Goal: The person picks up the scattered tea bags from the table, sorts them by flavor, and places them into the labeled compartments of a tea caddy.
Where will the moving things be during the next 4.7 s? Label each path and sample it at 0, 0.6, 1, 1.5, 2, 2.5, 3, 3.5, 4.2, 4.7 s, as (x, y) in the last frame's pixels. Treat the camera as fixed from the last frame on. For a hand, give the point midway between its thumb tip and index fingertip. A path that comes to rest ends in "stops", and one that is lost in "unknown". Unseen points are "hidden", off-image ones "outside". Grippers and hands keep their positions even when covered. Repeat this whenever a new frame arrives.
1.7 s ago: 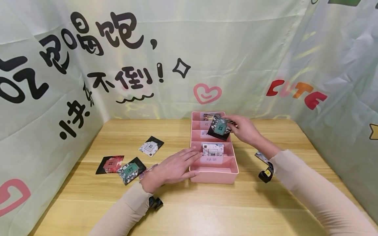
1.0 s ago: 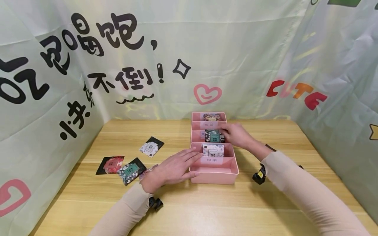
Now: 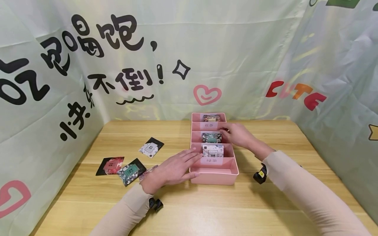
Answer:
right hand: (221, 130) (233, 128) (240, 129) (251, 133) (260, 138) (267, 143) (269, 151) (266, 155) stops

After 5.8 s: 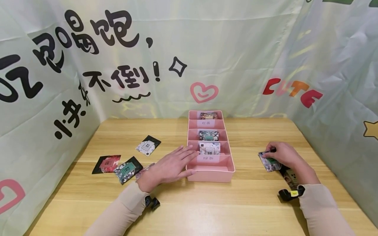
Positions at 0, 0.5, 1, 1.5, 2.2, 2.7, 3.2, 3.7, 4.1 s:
green-label purple and black tea bag: (270, 160) (270, 156) (267, 154) (264, 151) (258, 143) (253, 138) (246, 134) (237, 136) (229, 142)
right hand: (268, 155) (271, 148) (272, 142) (271, 139) (267, 133) (263, 129) (257, 125) (250, 126) (241, 132)

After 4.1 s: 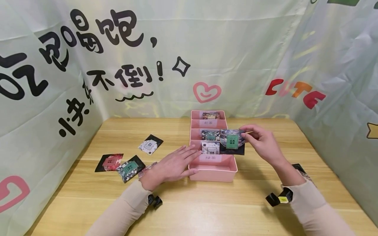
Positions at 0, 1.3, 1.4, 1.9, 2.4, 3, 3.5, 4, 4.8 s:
green-label purple and black tea bag: (232, 142) (217, 158) (216, 159) (211, 164) stops
right hand: (244, 133) (228, 150) (227, 151) (221, 157) (222, 160) (221, 160) (225, 157) (232, 157) (246, 156)

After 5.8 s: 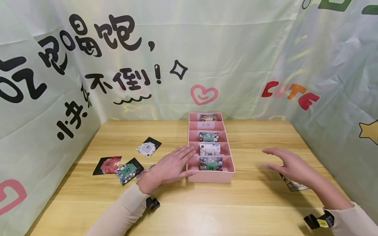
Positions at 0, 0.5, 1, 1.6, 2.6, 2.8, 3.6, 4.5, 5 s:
beige-label floral tea bag: (295, 183) (295, 183) (295, 183) (292, 179) (290, 177) (288, 177) (282, 171) (274, 160) (268, 155)
right hand: (268, 159) (283, 164) (294, 169) (300, 175) (299, 174) (297, 174) (292, 175) (284, 160) (278, 151)

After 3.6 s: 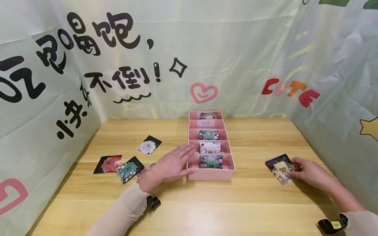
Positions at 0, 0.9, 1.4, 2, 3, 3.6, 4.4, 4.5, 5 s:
beige-label floral tea bag: (282, 169) (275, 159) (269, 153) (263, 148) (253, 139) (246, 130) (238, 119) (237, 118) (232, 111)
right hand: (292, 172) (284, 158) (278, 149) (269, 140) (259, 129) (252, 121) (246, 110) (245, 108) (240, 103)

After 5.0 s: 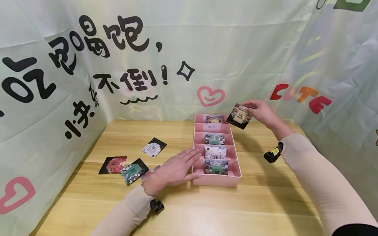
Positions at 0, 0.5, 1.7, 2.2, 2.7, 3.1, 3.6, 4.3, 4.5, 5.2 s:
beige-label floral tea bag: (240, 116) (232, 114) (218, 117) (217, 119) stops
right hand: (247, 107) (239, 105) (223, 109) (221, 114) (223, 112) (227, 113) (229, 118) (233, 129) (233, 133) (236, 148)

